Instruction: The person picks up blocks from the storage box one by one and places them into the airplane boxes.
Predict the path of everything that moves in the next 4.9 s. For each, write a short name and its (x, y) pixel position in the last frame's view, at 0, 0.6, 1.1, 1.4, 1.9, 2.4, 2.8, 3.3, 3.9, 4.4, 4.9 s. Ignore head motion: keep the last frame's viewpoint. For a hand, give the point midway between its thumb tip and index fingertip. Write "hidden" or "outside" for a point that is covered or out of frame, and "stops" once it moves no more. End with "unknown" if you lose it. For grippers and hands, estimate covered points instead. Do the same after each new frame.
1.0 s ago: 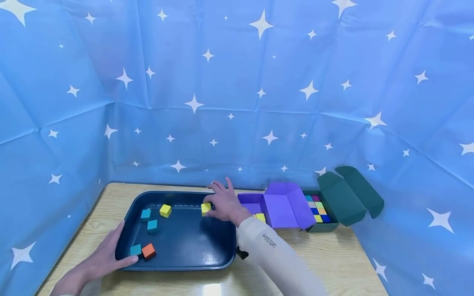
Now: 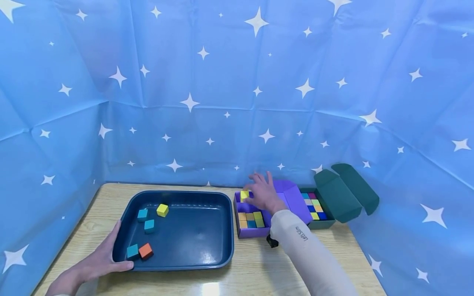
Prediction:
yellow block: (244, 196) (242, 205) (240, 210) stops
orange block: (146, 252) (146, 252) (146, 252) (146, 252) (146, 252) (146, 252) (146, 252) (145, 252) (184, 219) (225, 196) (246, 198)
right hand: (249, 196) (246, 207) (245, 210) (245, 210) (217, 201) (161, 240) (153, 252) (151, 253) (191, 220) (231, 197) (252, 199)

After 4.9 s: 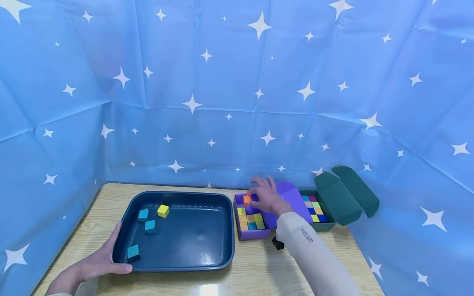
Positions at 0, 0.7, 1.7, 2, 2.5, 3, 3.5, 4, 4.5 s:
orange block: (247, 200) (249, 208) stops
teal block: (133, 252) (133, 252) (133, 252) (133, 252) (133, 252) (133, 252) (133, 252) (132, 252) (140, 241)
right hand: (253, 200) (256, 209) (254, 210) (242, 201) (192, 213) (152, 241) (142, 250) (137, 253) (146, 241)

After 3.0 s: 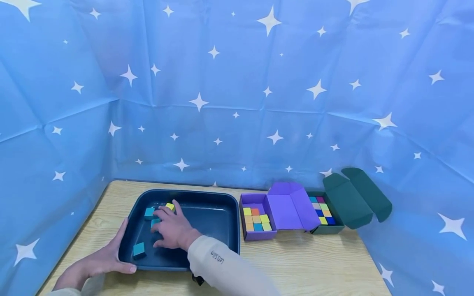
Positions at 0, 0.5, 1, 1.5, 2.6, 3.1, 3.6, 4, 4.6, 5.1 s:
teal block: (139, 250) (139, 250) (138, 250) (145, 239) (225, 197) (254, 196) (261, 205) (261, 209) stops
right hand: (157, 239) (148, 248) (143, 251) (152, 239) (230, 196) (261, 195) (268, 205) (269, 210) (269, 212) (263, 207)

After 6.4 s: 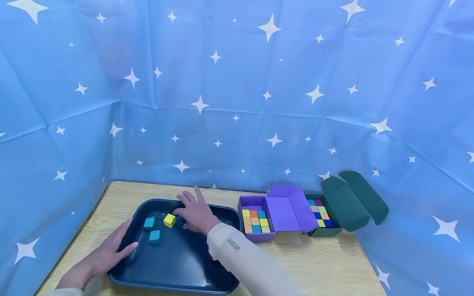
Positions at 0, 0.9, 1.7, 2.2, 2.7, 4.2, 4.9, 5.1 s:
yellow block: (170, 220) (172, 222) (176, 222) (194, 214) (228, 198) (245, 203) (244, 207) (244, 207)
right hand: (184, 220) (178, 219) (182, 221) (200, 213) (233, 199) (252, 205) (250, 208) (249, 204)

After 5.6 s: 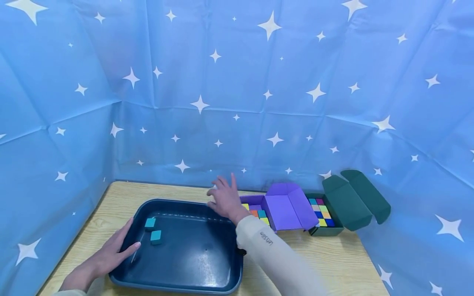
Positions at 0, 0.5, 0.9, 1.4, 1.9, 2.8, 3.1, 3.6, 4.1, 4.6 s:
teal block: (156, 237) (156, 237) (156, 237) (155, 237) (170, 228) (239, 195) (252, 196) (254, 203) (252, 205) (252, 207)
right hand: (212, 201) (173, 222) (162, 232) (160, 237) (176, 227) (243, 195) (256, 197) (260, 204) (258, 206) (257, 208)

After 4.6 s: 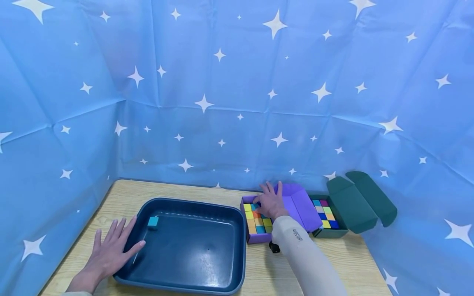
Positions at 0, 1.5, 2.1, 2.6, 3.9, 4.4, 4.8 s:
teal block: (153, 223) (153, 223) (153, 223) (153, 224) (182, 215) (227, 195) (259, 193)
right hand: (260, 208) (164, 222) (157, 228) (159, 225) (191, 215) (235, 196) (265, 195)

